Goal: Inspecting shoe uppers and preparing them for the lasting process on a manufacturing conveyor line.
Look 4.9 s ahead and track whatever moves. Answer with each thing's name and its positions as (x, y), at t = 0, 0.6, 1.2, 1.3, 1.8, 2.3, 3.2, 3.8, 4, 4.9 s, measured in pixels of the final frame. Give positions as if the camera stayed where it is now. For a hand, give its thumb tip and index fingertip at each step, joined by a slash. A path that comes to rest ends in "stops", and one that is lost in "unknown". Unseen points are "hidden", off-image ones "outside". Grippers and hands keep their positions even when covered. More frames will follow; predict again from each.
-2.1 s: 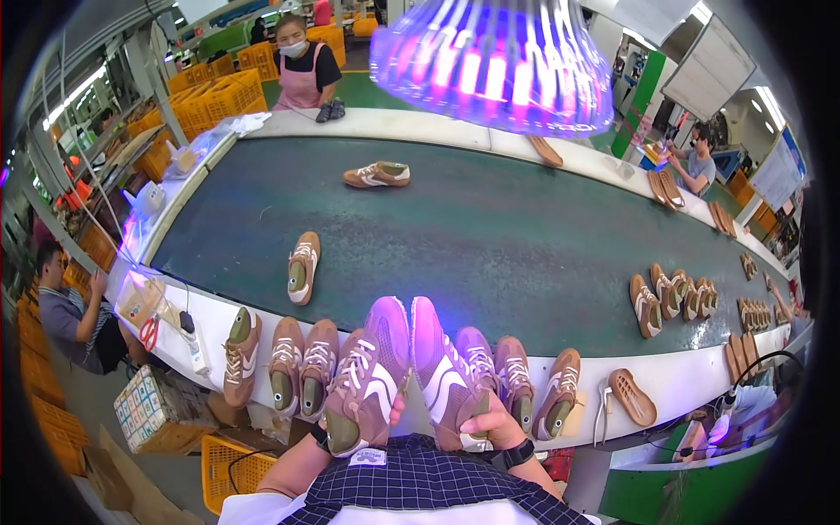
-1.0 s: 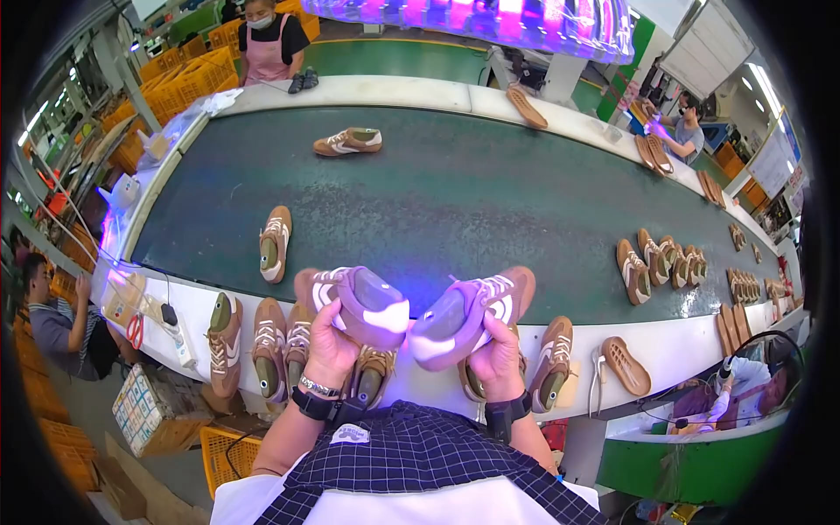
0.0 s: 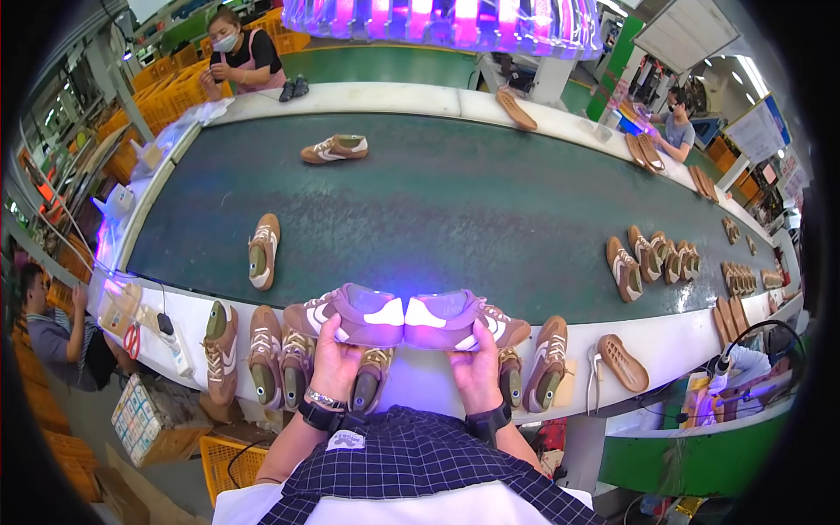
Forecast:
brown sneaker with white stripes: (349, 315) (346, 315) (362, 320) (361, 323) (329, 342) (299, 355) stops
brown sneaker with white stripes: (461, 322) (452, 325) (444, 328) (440, 330) (440, 353) (412, 398) (444, 399) (438, 387) (455, 380) (434, 365)
left hand: (336, 315)/(344, 304) (337, 316)/(340, 301) (341, 313)/(357, 304) (342, 315)/(359, 305) (303, 331)/(334, 323) (281, 357)/(276, 344) (446, 429)/(460, 376) (446, 411)/(434, 357) (459, 406)/(450, 352) (427, 388)/(431, 335)

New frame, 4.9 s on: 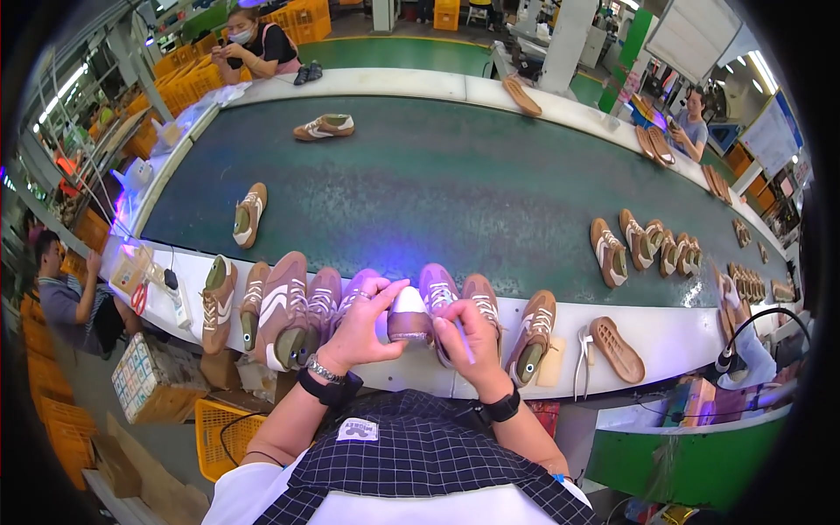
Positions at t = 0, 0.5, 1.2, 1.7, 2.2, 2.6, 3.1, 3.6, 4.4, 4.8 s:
brown sneaker with white stripes: (408, 316) (403, 330) (407, 320) (391, 323) (368, 275) (362, 267) (355, 264) stops
thin translucent pen with blue tip: (463, 340) (430, 343) (442, 325) (438, 302) (460, 246) (433, 228) (418, 202) (427, 206) (418, 205) (417, 205)
left hand: (401, 341)/(406, 284) (395, 357)/(405, 297) (409, 344)/(394, 285) (397, 350)/(398, 302) (367, 301)/(368, 250) (363, 292)/(362, 241) (356, 291)/(355, 236) (361, 293)/(362, 238) (360, 285)/(361, 234) (360, 284)/(361, 234)
right hand: (434, 330)/(444, 314) (405, 358)/(415, 300) (416, 346)/(420, 299) (419, 317)/(422, 291) (431, 251)/(424, 245) (396, 232)/(384, 232) (389, 219)/(388, 221) (394, 223)/(395, 225) (388, 225)/(389, 222) (388, 224)/(388, 223)

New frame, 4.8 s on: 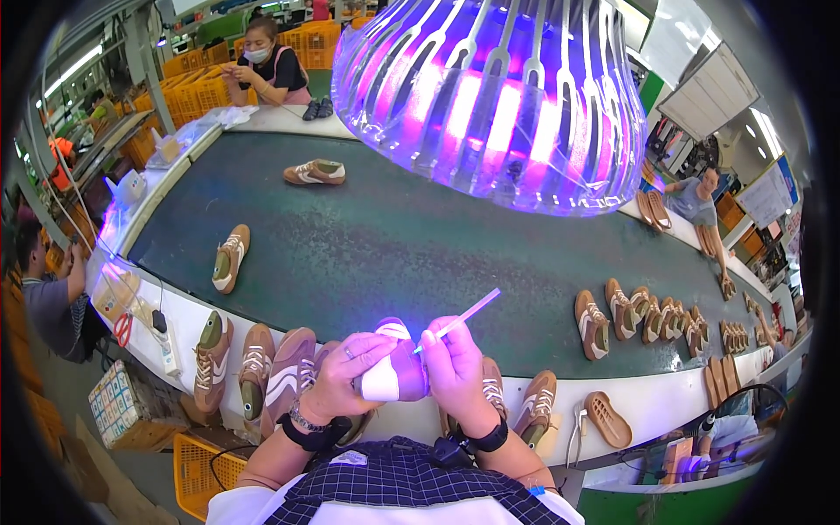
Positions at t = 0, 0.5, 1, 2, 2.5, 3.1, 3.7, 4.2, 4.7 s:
brown sneaker with white stripes: (392, 366) (394, 367) (392, 371) (395, 374) (396, 375) (399, 376) (401, 381) (402, 386) (400, 389)
thin translucent pen with blue tip: (458, 320) (463, 325) (468, 334) (478, 351) (481, 360) (478, 378) (490, 357) (487, 362) (483, 374)
left hand: (389, 386)/(397, 343) (391, 388)/(399, 343) (395, 393)/(398, 345) (404, 402)/(402, 349) (405, 407)/(402, 352) (409, 407)/(404, 358) (406, 416)/(409, 361) stops

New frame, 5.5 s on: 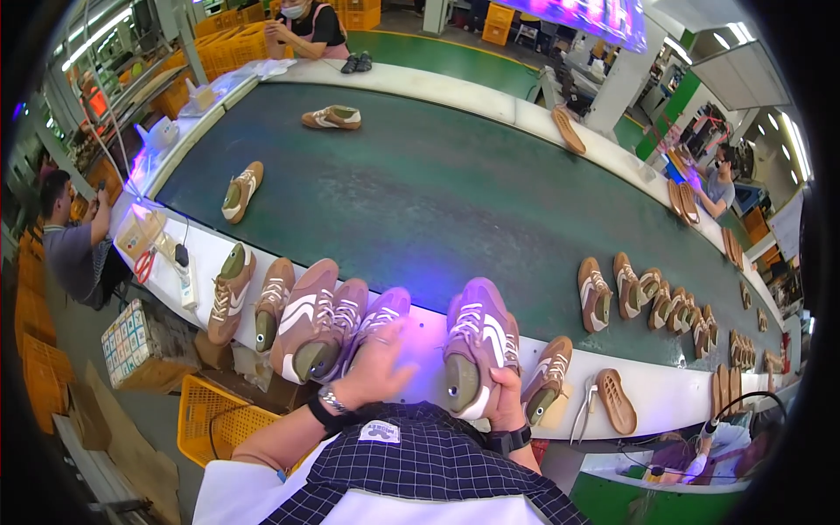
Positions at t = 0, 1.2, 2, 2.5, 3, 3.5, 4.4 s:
brown sneaker with white stripes: (478, 346) (509, 316) (486, 304) (493, 309) (491, 316) (482, 312) (494, 309)
brown sneaker with white stripes: (377, 325) (374, 292) (363, 275) (360, 279) (364, 288) (371, 280) (367, 276)
left hand: (408, 367)/(415, 337) (361, 296)/(372, 275) (347, 275)/(360, 262) (349, 279)/(357, 264) (351, 286)/(360, 267) (359, 277)/(371, 265) (360, 277)/(368, 264)
right hand: (494, 370)/(476, 343) (519, 331)/(505, 310) (481, 306)/(467, 291) (480, 316)/(473, 298) (482, 324)/(476, 303) (488, 310)/(474, 295) (490, 314)/(477, 296)

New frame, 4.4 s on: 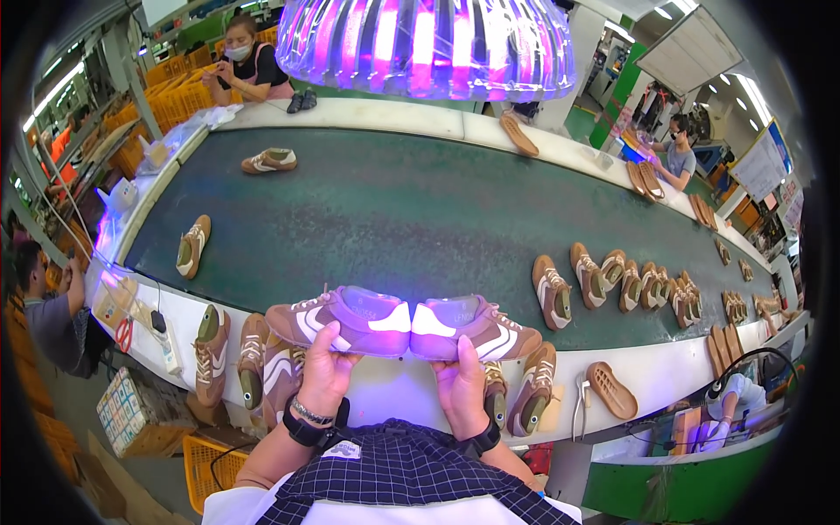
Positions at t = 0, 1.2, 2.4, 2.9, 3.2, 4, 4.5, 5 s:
brown sneaker with white stripes: (470, 329) (438, 364) (385, 198) stops
brown sneaker with white stripes: (343, 322) (301, 257) (287, 254) stops
brown sneaker with white stripes: (456, 380) (456, 380) (456, 380) (452, 367) (440, 365) (437, 356) (456, 341) (480, 328)
brown sneaker with white stripes: (551, 291) (551, 291) (530, 290) (384, 345) (357, 340) (349, 347) (386, 340) (360, 320)
left hand: (336, 325)/(341, 310) (290, 262)/(301, 270) (387, 358)/(392, 354) (358, 336)/(379, 327) (335, 340)/(347, 327) (331, 350)/(360, 340) (352, 339)/(402, 343) (346, 323)/(356, 305)
right hand: (466, 338)/(451, 323) (453, 358)/(424, 348) (525, 300)/(527, 299) (448, 377)/(458, 349) (433, 398)/(443, 370) (449, 369)/(432, 352) (495, 339)/(440, 334) (504, 325)/(485, 310)

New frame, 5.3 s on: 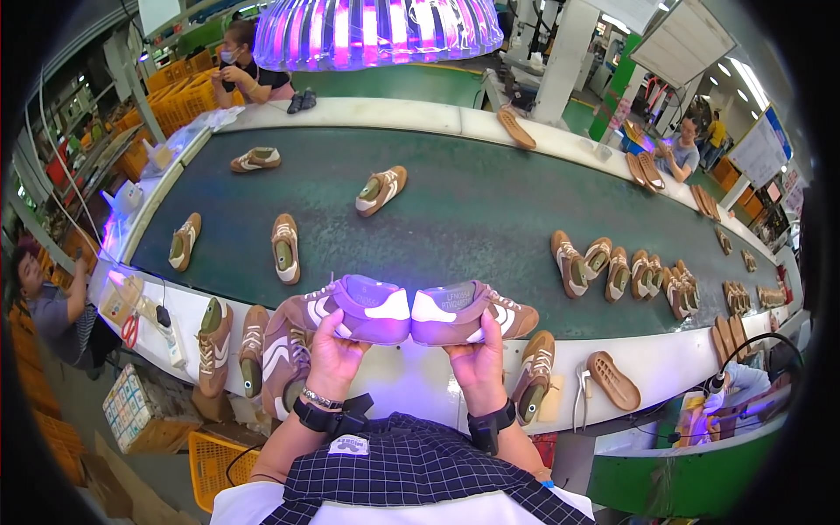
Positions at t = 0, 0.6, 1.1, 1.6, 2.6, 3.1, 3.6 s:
brown sneaker with white stripes: (471, 314) (471, 317) (479, 321) (452, 369) (370, 186) stops
brown sneaker with white stripes: (352, 308) (353, 310) (348, 314) (333, 246) (321, 242) stops
brown sneaker with white stripes: (568, 264) (568, 264) (568, 264) (568, 264) (568, 264) (565, 259) (547, 267)
left hand: (339, 311)/(349, 297) (343, 312)/(353, 298) (343, 317)/(346, 299) (306, 259)/(322, 256) (366, 344)/(374, 346) (381, 357)/(384, 357) (309, 374)/(263, 336)
right hand: (488, 312)/(472, 297) (487, 315)/(471, 300) (488, 318)/(476, 303) (474, 355)/(439, 358) (540, 274)/(547, 272) (559, 277)/(572, 270) (575, 307)/(556, 290)

